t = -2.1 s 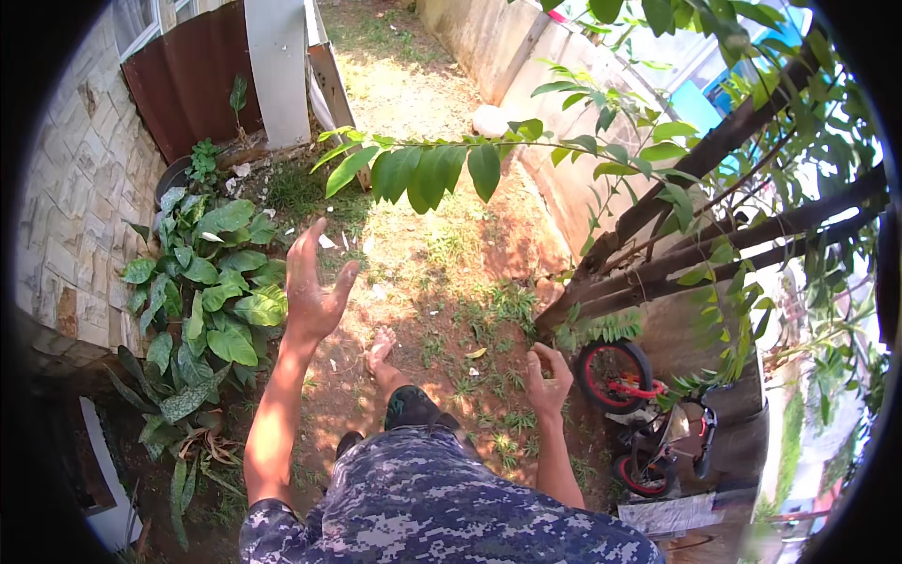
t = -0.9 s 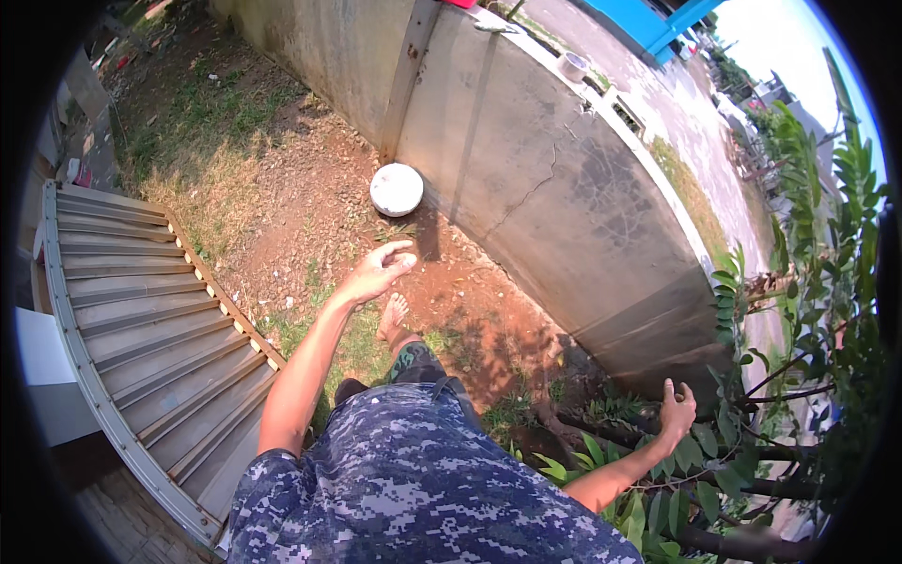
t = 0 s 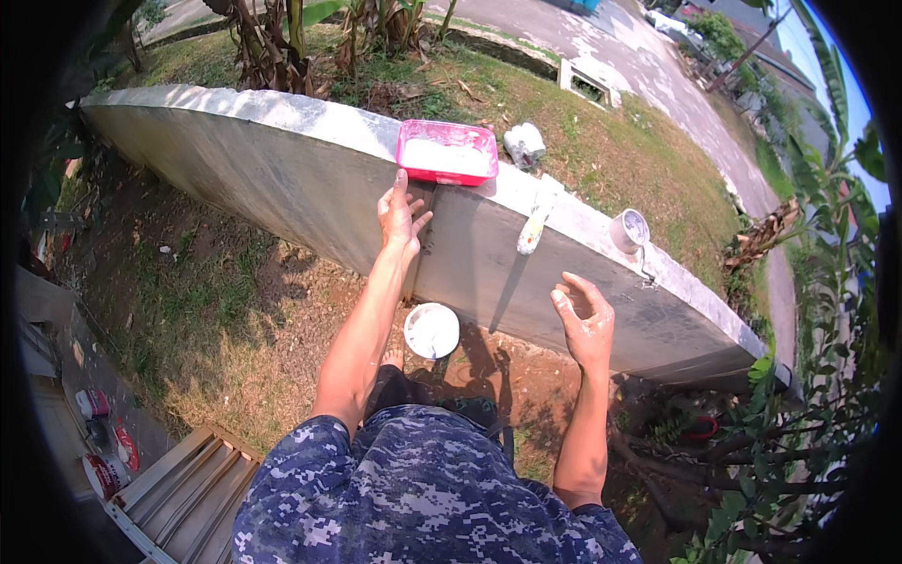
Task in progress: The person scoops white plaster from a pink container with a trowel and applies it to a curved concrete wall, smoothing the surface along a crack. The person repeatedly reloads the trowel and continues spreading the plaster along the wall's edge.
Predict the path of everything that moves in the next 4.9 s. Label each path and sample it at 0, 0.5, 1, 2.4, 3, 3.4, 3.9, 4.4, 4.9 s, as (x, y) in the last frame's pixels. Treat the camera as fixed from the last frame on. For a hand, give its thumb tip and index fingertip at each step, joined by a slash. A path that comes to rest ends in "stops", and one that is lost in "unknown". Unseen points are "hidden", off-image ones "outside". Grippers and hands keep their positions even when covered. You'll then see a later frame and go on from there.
pink plastic container of plaster: (447, 152) (433, 153) (431, 194) (524, 341) (460, 340) (443, 327) (445, 336) (454, 344) (467, 351)
putty knife (trowel): (540, 214) (535, 206) (468, 237) (592, 328) (575, 310) (562, 312) (568, 315) (575, 323) (584, 328)
left hand: (401, 172)/(393, 188) (402, 156)/(399, 173) (396, 212)/(398, 208) (442, 305)/(438, 320) (388, 298)/(379, 313) (377, 284)/(367, 296) (378, 294)/(368, 308) (385, 306)/(374, 318) (394, 312)/(384, 326)
right hand: (556, 297)/(568, 276) (529, 235)/(548, 226) (493, 287)/(497, 252) (566, 340)/(585, 337) (549, 306)/(574, 314) (538, 312)/(563, 317) (541, 317)/(569, 320) (547, 332)/(575, 329) (555, 344)/(585, 336)

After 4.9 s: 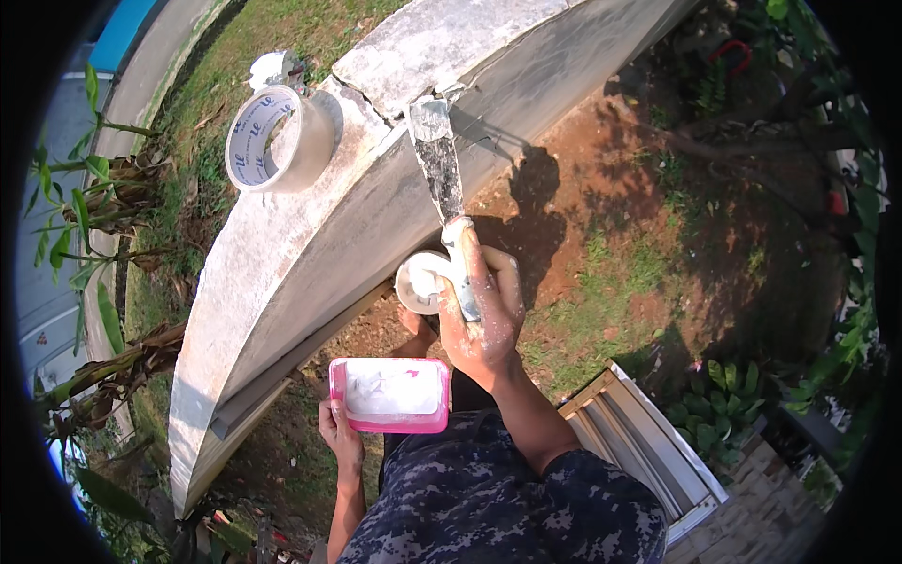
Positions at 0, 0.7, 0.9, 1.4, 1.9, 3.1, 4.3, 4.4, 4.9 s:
pink plastic container of plaster: (390, 395) (387, 405) (387, 407) (385, 411) (386, 415) (472, 345) (425, 353) (408, 353) (382, 376)
putty knife (trowel): (452, 219) (435, 237) (433, 219) (428, 227) (427, 244) (515, 380) (501, 285) (475, 230) (429, 208)
left hand: (332, 402)/(345, 411) (330, 413)/(342, 421) (329, 415)/(342, 422) (328, 420)/(339, 426) (327, 424)/(341, 429) (455, 429)/(394, 321) (420, 432)/(367, 343) (405, 429)/(356, 347) (370, 439)/(333, 369)
right hand: (449, 283)/(467, 233) (434, 291)/(450, 243) (430, 279)/(448, 232) (426, 295)/(442, 242) (426, 305)/(445, 253) (544, 420)/(549, 390) (502, 350)/(511, 306) (460, 292)/(490, 253) (409, 246)/(433, 229)

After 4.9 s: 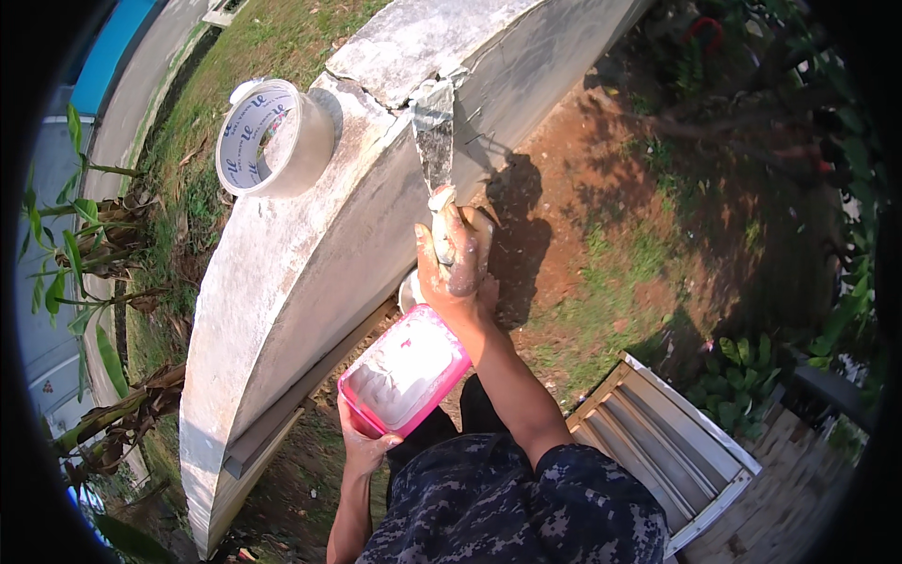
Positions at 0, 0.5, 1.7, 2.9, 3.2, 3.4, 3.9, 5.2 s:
pink plastic container of plaster: (406, 372) (398, 371) (397, 382) (399, 381) (407, 369) (407, 367) (419, 356) (510, 308)
putty knife (trowel): (441, 188) (440, 233) (429, 208) (433, 210) (456, 215) (446, 219) (476, 235) (556, 330)
left hand: (402, 439)/(353, 373) (395, 440)/(345, 372) (407, 438)/(356, 371) (413, 429)/(361, 366) (418, 426)/(364, 361) (419, 426)/(364, 359) (418, 422)/(364, 354) (511, 413)/(415, 301)
right hand: (423, 230)/(449, 204) (432, 274)/(459, 247) (409, 270)/(439, 228) (421, 274)/(449, 227) (447, 287)/(469, 237) (445, 289)/(457, 238) (511, 293)/(496, 250) (591, 369)/(589, 336)

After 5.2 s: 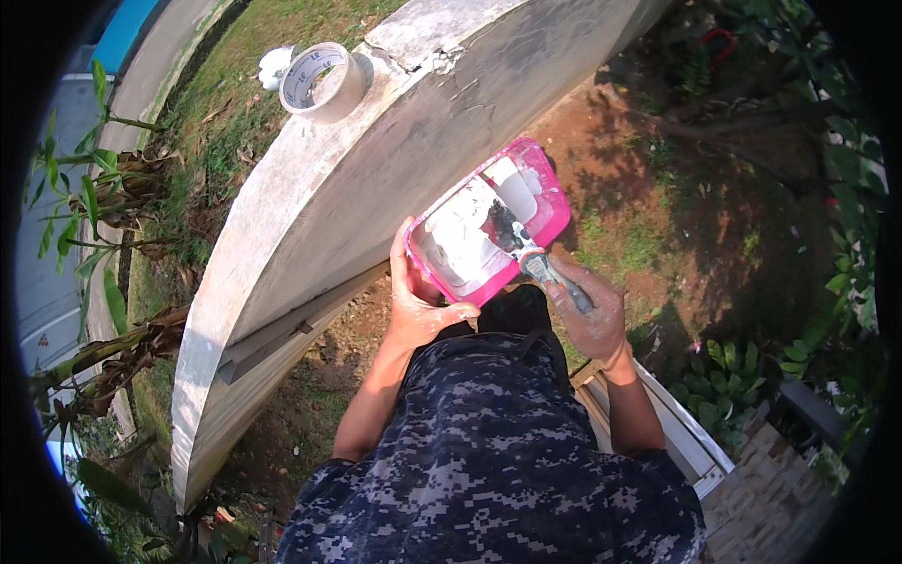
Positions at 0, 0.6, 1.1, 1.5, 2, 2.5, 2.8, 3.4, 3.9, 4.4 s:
pink plastic container of plaster: (486, 226) (480, 224) (430, 245) (435, 251) (450, 246) (456, 248) (452, 254) stops
putty knife (trowel): (524, 251) (504, 268) (502, 155) (531, 118) (541, 83) (554, 94) (543, 76) (570, 59) (574, 60) (558, 59)
left hand: (480, 318)/(411, 215) (479, 306)/(413, 218) (427, 313)/(374, 251) (440, 314)/(382, 265) (462, 306)/(397, 262) (468, 307)/(401, 265) (466, 310)/(397, 271) stops
right hand: (553, 289)/(553, 260) (537, 296)/(524, 275) (526, 193)/(514, 176) (571, 126)/(544, 135) (577, 72)/(560, 98) (590, 92)/(571, 101) (570, 96)/(561, 80) (593, 72)/(593, 64) (593, 71)/(587, 57) (585, 67)/(575, 54)

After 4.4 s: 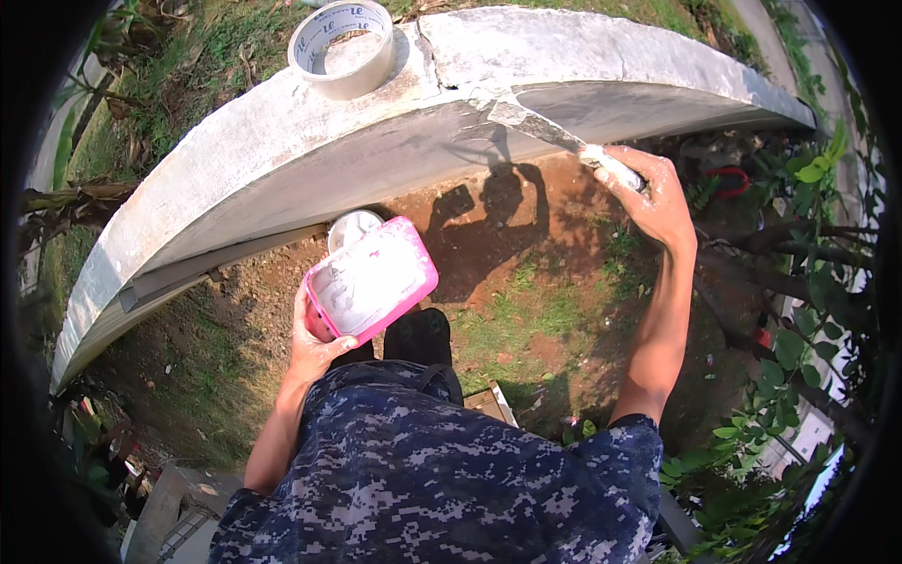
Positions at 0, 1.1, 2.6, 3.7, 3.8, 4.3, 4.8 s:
pink plastic container of plaster: (371, 282) (381, 280) (311, 323) (236, 284) (236, 281) (242, 292) (244, 308)
putty knife (trowel): (581, 148) (542, 128) (286, 397) (460, 153) (453, 148) (468, 162) (453, 179)
left hand: (360, 344)/(315, 269) (355, 340)/(323, 260) (261, 390)/(251, 260) (197, 357)/(191, 269) (196, 355)/(188, 267) (205, 363)/(195, 271) (209, 372)/(200, 277)
right hand: (602, 173)/(599, 152) (564, 151)/(565, 143) (289, 429)/(305, 406) (416, 167)/(457, 172) (408, 164)/(450, 167) (414, 173)/(461, 177) (390, 200)/(441, 194)

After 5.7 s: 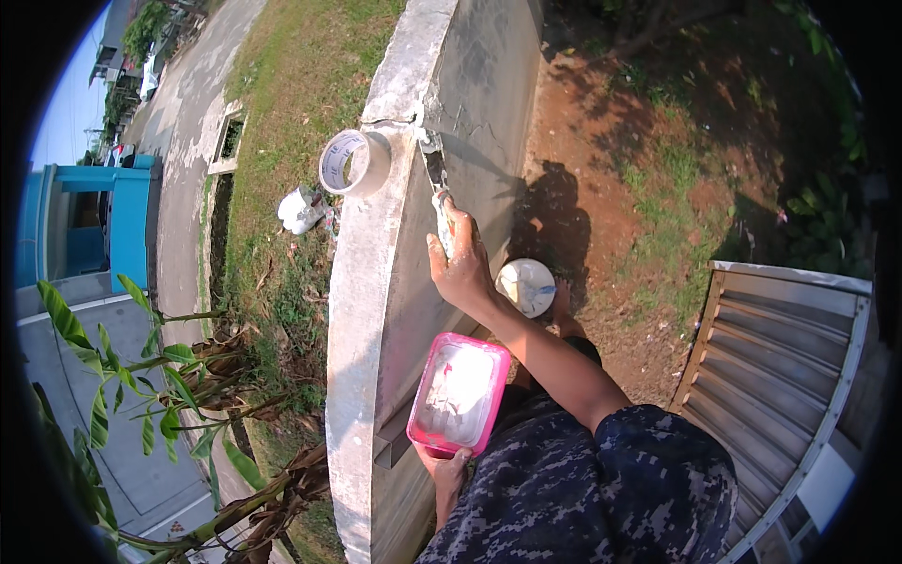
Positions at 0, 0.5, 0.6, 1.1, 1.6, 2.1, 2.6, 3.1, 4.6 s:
pink plastic container of plaster: (459, 395) (464, 387) (465, 385) (491, 375) (500, 366) (498, 364) (495, 359) (479, 374) (447, 300)
putty knife (trowel): (440, 189) (463, 164) (480, 143) (500, 100) (507, 96) (492, 84) (500, 103) (474, 152) (542, 339)
left hand: (471, 451)/(417, 411) (475, 443)/(425, 409) (478, 442)/(427, 406) (509, 433)/(449, 398) (521, 425)/(457, 393) (520, 424)/(456, 392) (517, 418)/(453, 384) (503, 430)/(441, 400) (472, 382)/(391, 319)
right hand: (433, 237)/(449, 199) (477, 213)/(474, 172) (500, 186)/(489, 152) (557, 115)/(515, 97) (548, 121)/(523, 97) (532, 121)/(509, 90) (515, 149)/(515, 114) (480, 200)/(490, 158) (583, 360)/(562, 333)

